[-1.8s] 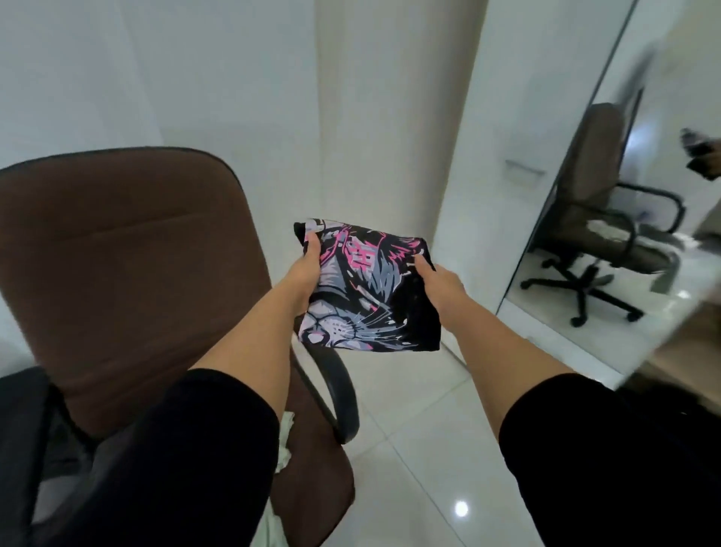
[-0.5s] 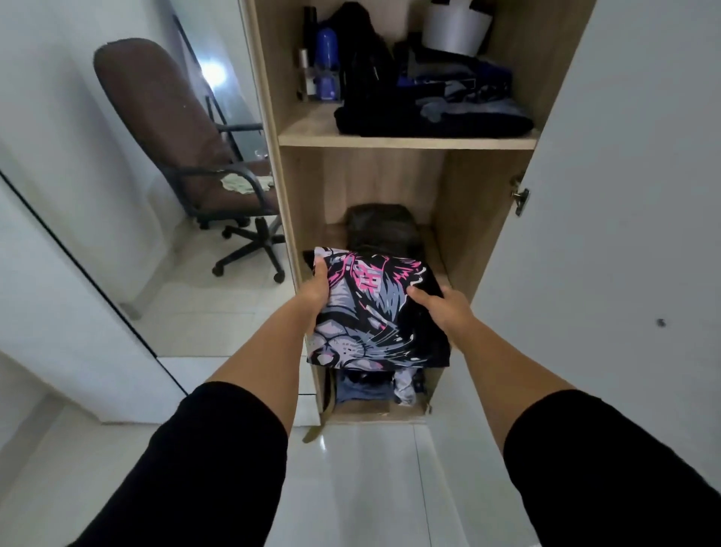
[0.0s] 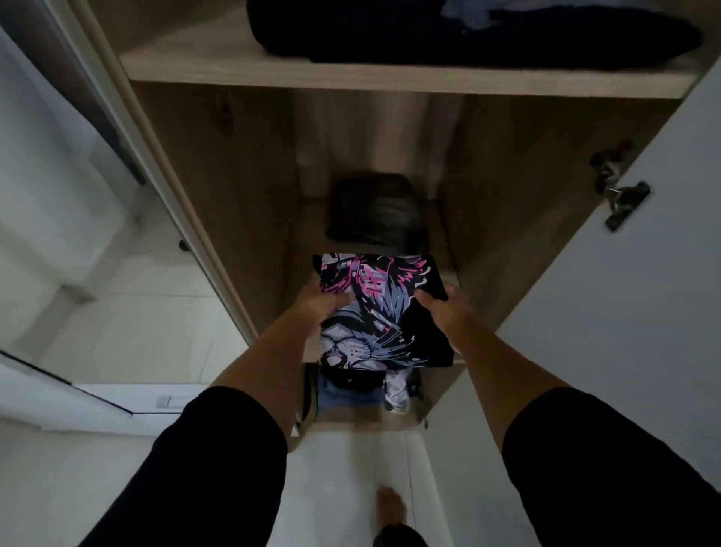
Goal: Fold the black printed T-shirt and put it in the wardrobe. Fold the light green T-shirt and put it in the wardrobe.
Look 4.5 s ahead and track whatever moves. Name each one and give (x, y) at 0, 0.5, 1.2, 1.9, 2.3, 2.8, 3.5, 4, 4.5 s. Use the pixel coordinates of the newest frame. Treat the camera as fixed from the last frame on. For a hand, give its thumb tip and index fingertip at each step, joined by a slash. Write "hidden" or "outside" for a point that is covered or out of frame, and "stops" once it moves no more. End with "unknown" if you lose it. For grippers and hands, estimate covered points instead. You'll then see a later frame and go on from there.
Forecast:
black printed T-shirt: (383, 312) (378, 293) (384, 297) (384, 297) hidden hidden hidden hidden hidden
left hand: (360, 299)/(346, 290) (360, 316)/(354, 292) (237, 321)/(277, 302) unknown
right hand: (414, 291)/(421, 285) (402, 308)/(401, 288) (386, 334)/(381, 339) outside unknown

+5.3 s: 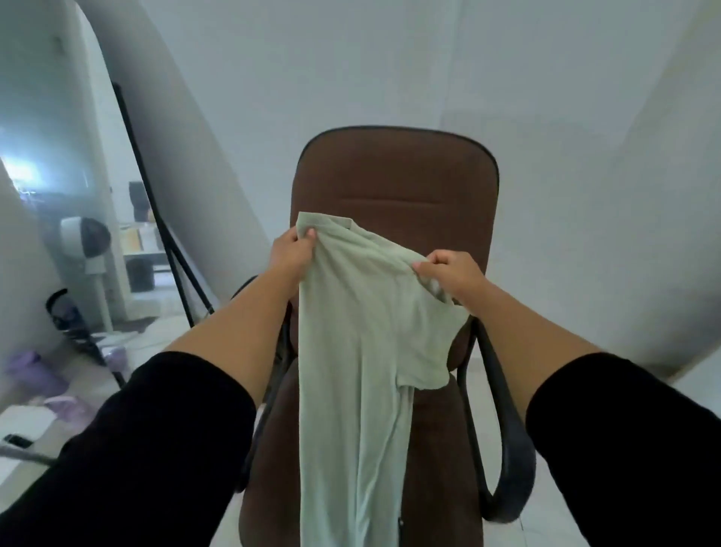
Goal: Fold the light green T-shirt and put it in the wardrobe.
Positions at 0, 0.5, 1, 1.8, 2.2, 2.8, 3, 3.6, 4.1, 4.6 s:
light green T-shirt: (355, 367) (368, 205) (402, 272) (424, 305) (432, 300) (442, 298) (434, 299) (443, 299) (444, 296) (431, 288)
left hand: (313, 229)/(319, 231) (306, 11)/(323, 20) (357, 83)/(348, 75) (392, 99)/(376, 128) (390, 102)/(388, 77) (394, 76)/(404, 63) (397, 129)/(370, 151) (312, 186)/(295, 192) (384, 118)/(326, 124) (384, 116)/(366, 132)
right hand: (412, 266)/(423, 279) (471, 125)/(479, 142) (502, 109)/(497, 126) (479, 125)/(484, 145) (464, 140)/(479, 128) (428, 180)/(448, 191) (471, 156)/(476, 180) (477, 172)/(495, 180) (518, 154)/(541, 147) (492, 159)/(497, 178)

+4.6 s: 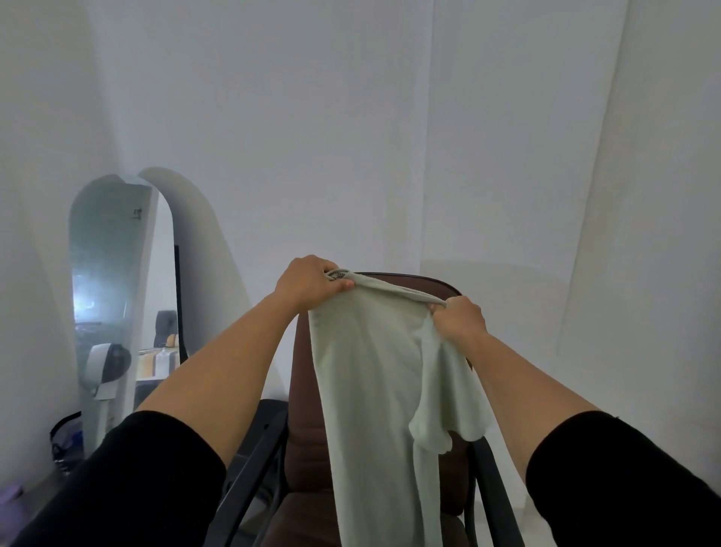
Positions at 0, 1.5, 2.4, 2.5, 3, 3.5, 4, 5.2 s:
light green T-shirt: (383, 400) (337, 362) (335, 388) (333, 389) (349, 379) (344, 400) (350, 418) (368, 543)
left hand: (351, 280)/(340, 289) (304, 227)/(302, 234) (324, 248)/(321, 249) (327, 247)/(324, 248) (318, 247)/(319, 247) (315, 255)/(315, 259) (319, 284)/(319, 283) (327, 417)/(342, 421)
right hand: (433, 303)/(440, 316) (404, 306)/(403, 316) (414, 320)/(409, 319) (412, 317)/(399, 308) (396, 307)/(403, 300) (392, 295)/(405, 304) (416, 328)/(411, 327) (402, 448)/(398, 442)

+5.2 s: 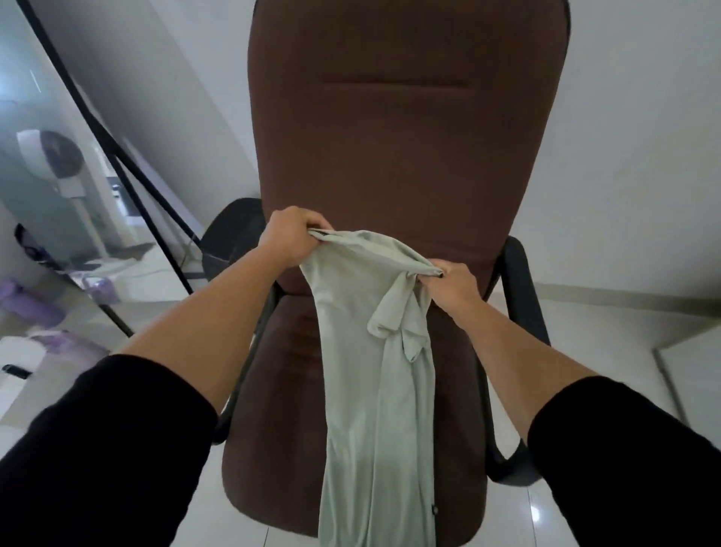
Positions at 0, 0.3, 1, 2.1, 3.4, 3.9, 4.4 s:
light green T-shirt: (374, 378) (378, 448) (377, 447) (375, 417) (372, 436) (486, 411) hidden
left hand: (311, 234)/(335, 239) (330, 352)/(333, 350) (346, 362)/(329, 367) (327, 390)/(331, 383) (348, 405)/(340, 406) (439, 343)/(422, 342) unknown
right hand: (422, 272)/(416, 264) (421, 365)/(412, 352) (411, 377)/(430, 375) (420, 398)/(417, 390) (397, 428)/(418, 426) (560, 414)/(571, 402) unknown

